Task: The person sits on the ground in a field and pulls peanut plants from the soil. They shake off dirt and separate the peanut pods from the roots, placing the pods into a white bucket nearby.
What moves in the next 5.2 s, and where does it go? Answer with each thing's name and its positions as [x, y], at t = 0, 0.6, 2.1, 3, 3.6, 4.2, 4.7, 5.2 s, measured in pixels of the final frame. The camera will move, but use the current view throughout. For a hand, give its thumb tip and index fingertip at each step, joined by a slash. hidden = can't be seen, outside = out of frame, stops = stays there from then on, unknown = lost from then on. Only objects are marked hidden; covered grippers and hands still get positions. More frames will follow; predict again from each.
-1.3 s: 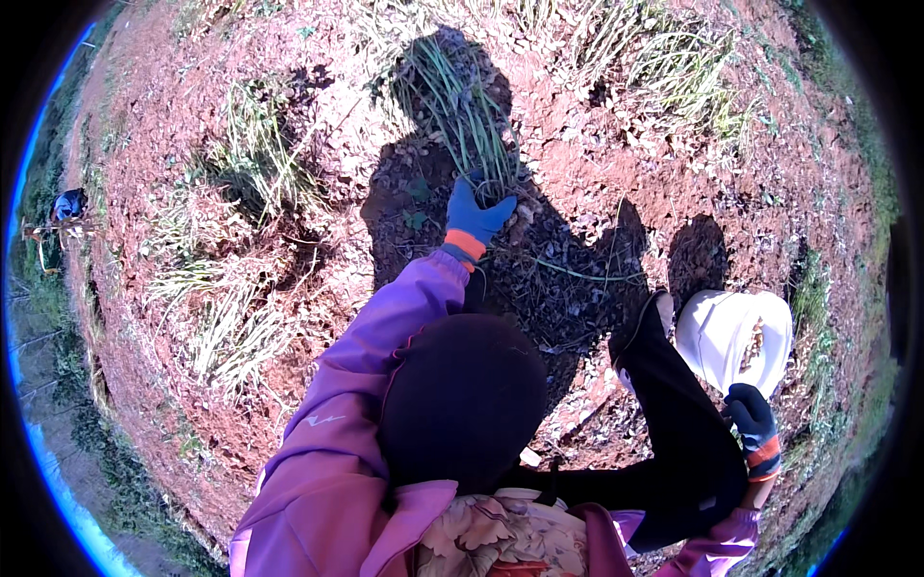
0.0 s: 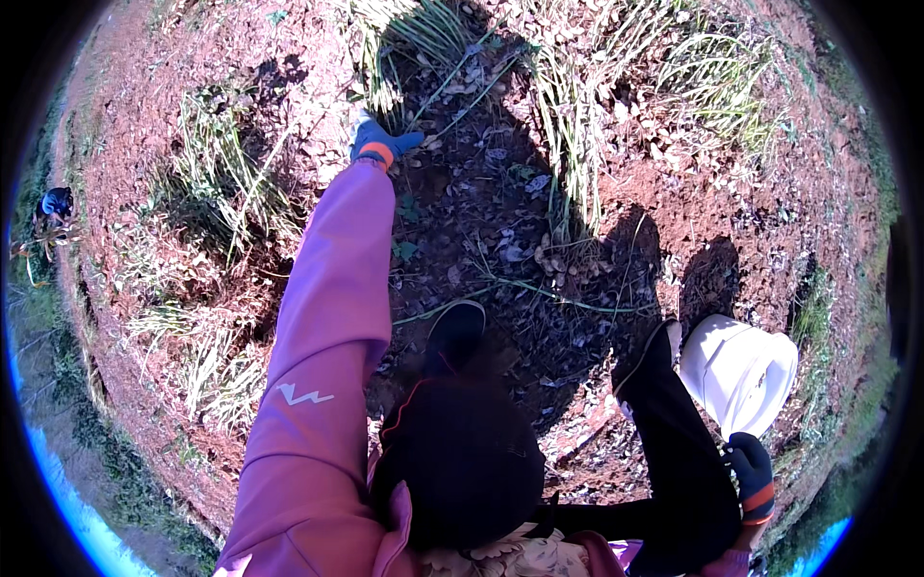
peanut plant bunch with green stems and pods: [387, 69] [409, 124] [336, 224] [365, 217] [417, 239] [621, 469] [671, 457] [682, 418]
left hand: [417, 139]/[361, 113] [425, 164]/[411, 156] [338, 282]/[331, 266] [367, 252]/[369, 234] [445, 348]/[411, 215] [660, 509]/[673, 399] [671, 460]/[683, 419] [687, 437]/[700, 397]
right hand: [734, 453]/[733, 442] [736, 452]/[734, 441] [468, 181]/[468, 174] [443, 234]/[445, 231] [441, 255]/[432, 235] [656, 447]/[642, 394] [687, 484]/[666, 449] [680, 445]/[678, 418]

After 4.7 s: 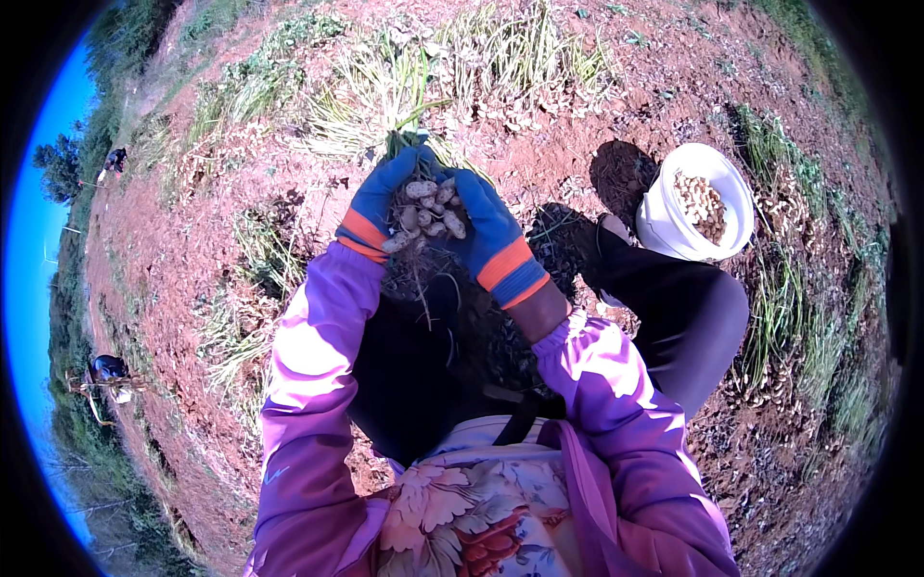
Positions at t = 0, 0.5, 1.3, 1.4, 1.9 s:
peanut plant bunch with green stems and pods: [411, 159] [452, 165] [474, 160] [475, 157] [461, 149]
left hand: [406, 157]/[424, 154] [464, 169]/[468, 157] [474, 161]/[493, 167] [476, 160]/[494, 165] [449, 143]/[485, 146]
right hand: [469, 176]/[450, 177] [484, 183]/[486, 181] [522, 174]/[516, 187] [520, 172]/[517, 188] [571, 164]/[570, 174]

